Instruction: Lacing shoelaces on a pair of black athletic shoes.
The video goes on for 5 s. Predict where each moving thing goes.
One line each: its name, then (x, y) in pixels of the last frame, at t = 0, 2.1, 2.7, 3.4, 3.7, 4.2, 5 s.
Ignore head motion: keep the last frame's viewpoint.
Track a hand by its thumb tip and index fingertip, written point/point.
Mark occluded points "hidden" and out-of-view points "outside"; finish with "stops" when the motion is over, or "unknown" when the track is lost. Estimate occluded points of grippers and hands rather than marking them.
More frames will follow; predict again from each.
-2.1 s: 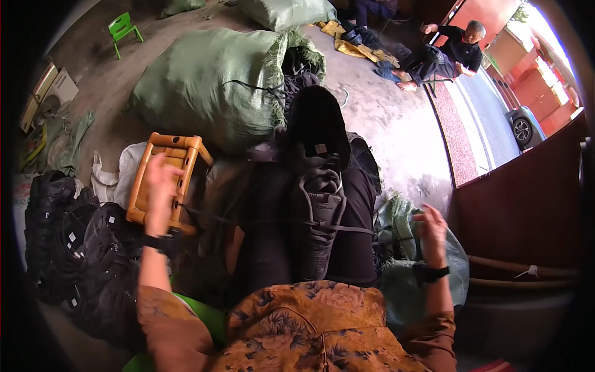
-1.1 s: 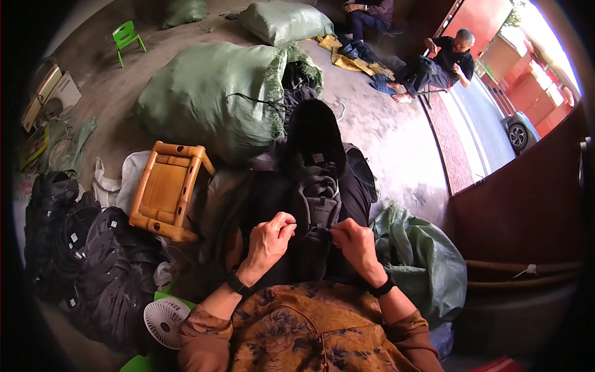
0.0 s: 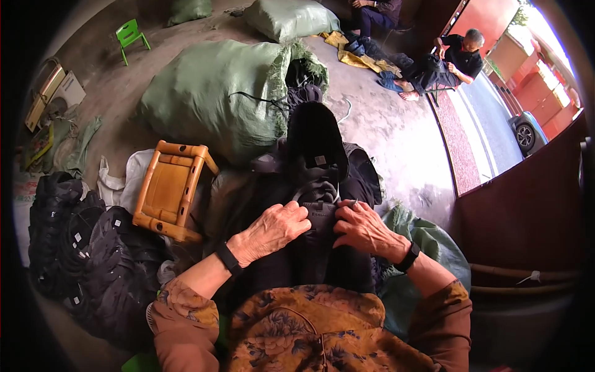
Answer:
black shoelace: (318, 219) (341, 230) (336, 235) (346, 228) (335, 228) (348, 207) (336, 222)
left hand: (298, 227)/(298, 227) (312, 233)/(312, 227) (327, 239)/(327, 232) (303, 225)/(301, 223) (313, 223)/(308, 224) (304, 232)/(314, 215) (228, 152)/(237, 145)
right hand: (337, 244)/(337, 231) (369, 216)/(368, 218) (345, 233)/(344, 236) (371, 226)/(366, 219) (342, 235)/(337, 232) (422, 174)/(410, 178) (532, 189)/(529, 180)

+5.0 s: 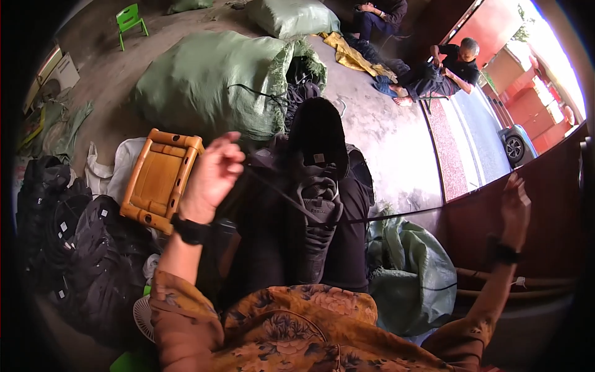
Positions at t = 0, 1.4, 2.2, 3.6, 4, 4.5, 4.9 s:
black shoelace: (333, 222) (317, 229) (318, 220) (383, 212) (407, 193) (380, 205) (307, 219)
left hand: (226, 146)/(236, 140) (296, 222)/(294, 221) (300, 224)/(300, 222) (321, 239)/(320, 233) (330, 231)/(327, 227) (311, 234)/(316, 221) (289, 221)/(295, 214)
right hand: (520, 197)/(517, 188) (336, 227)/(338, 231) (334, 228)/(334, 215) (465, 144)/(457, 142) (484, 124)/(479, 108) (446, 167)/(443, 154) (318, 220)/(314, 216)

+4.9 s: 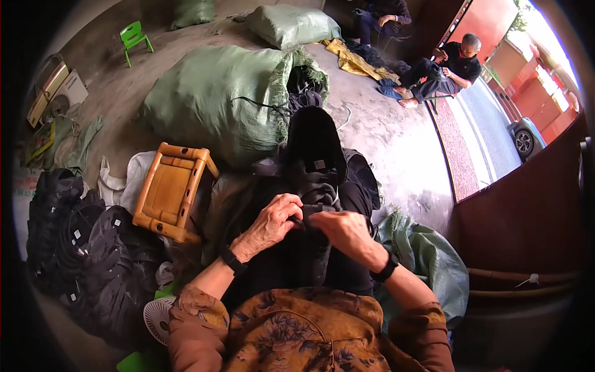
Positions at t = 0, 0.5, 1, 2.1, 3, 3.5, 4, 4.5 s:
black shoelace: (310, 223) (355, 199) (369, 208) (316, 228) (320, 228) (322, 229) (317, 223) (324, 221)
left hand: (292, 225)/(298, 218) (295, 226)/(300, 215) (319, 217)/(328, 198) (212, 185)/(212, 170) (297, 222)/(294, 221) (300, 222)/(301, 223) (299, 223)/(304, 218) (315, 238)/(310, 229)
right hand: (320, 224)/(316, 220) (453, 156)/(446, 151) (541, 152)/(531, 137) (348, 231)/(347, 232) (340, 227)/(341, 234) (338, 229)/(343, 229) (334, 232)/(337, 224) (340, 211)/(339, 212)

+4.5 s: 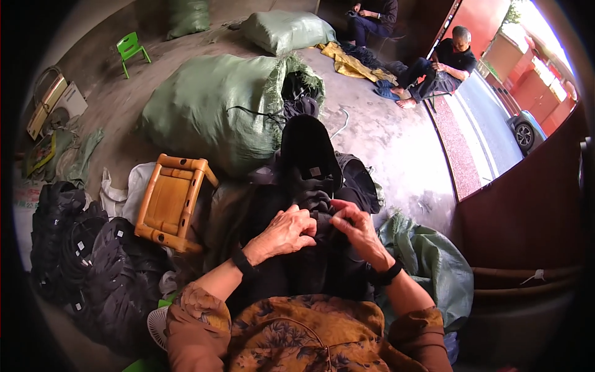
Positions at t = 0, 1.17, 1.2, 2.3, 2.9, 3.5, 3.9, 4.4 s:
bundle of black shoe uppers: (311, 200) (313, 200) (312, 200) (313, 199) (313, 201) (320, 211) (314, 191) (316, 201)
black shoelace: (321, 228) (378, 231) (376, 234) (300, 228) (315, 230) (323, 221) hidden hidden
left hand: (312, 244)/(308, 236) (335, 241)/(324, 243) (336, 243)/(326, 242) (291, 232)/(297, 220) (294, 242)/(297, 206) (295, 186)/(295, 167) (284, 195)/(287, 183) (304, 257)/(305, 244)
right hand: (336, 217)/(335, 218) (427, 195)/(415, 193) (470, 209)/(462, 203) (309, 232)/(305, 230) (354, 273)/(354, 259) (340, 266)/(330, 267) (355, 149)/(341, 151) (347, 138)/(329, 138)

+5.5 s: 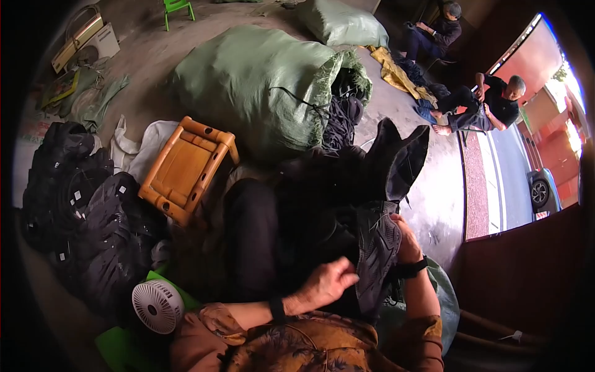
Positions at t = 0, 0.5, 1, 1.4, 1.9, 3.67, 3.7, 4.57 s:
bundle of black shoe uppers: (370, 219) (364, 216) (367, 216) (372, 222) (354, 209) (341, 209) (356, 216) (355, 215)
left hand: (349, 271)/(343, 265) (304, 223)/(303, 231) (343, 249)/(348, 245) (366, 254)/(364, 232) (315, 229)/(312, 210) (313, 236)/(314, 210) (310, 238)/(310, 213) (336, 268)/(346, 257)
right hand: (382, 233)/(379, 229) (385, 230)/(382, 223) (377, 229)/(375, 217) (382, 238)/(385, 219) (370, 226)/(366, 213) (339, 296)/(337, 294) (336, 300)/(333, 298) (392, 284)/(389, 284)

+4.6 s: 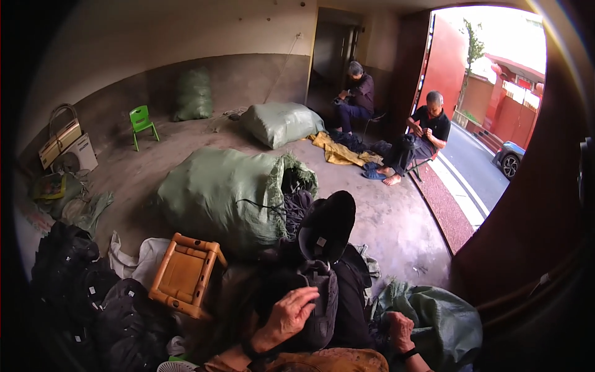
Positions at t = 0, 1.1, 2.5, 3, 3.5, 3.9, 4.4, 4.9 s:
black shoelace: hidden (284, 299) (259, 352) (323, 333) (330, 324) (284, 350) (321, 320) (320, 321)
left hand: (313, 305)/(316, 295) (225, 256)/(232, 254) (123, 275)/(124, 270) (323, 316)/(331, 313) (220, 317)/(227, 297) (262, 315)/(270, 318) (312, 319)/(309, 312) (315, 325)/(310, 316)
right hand: (389, 319)/(387, 320) (338, 341)/(334, 329) unknown

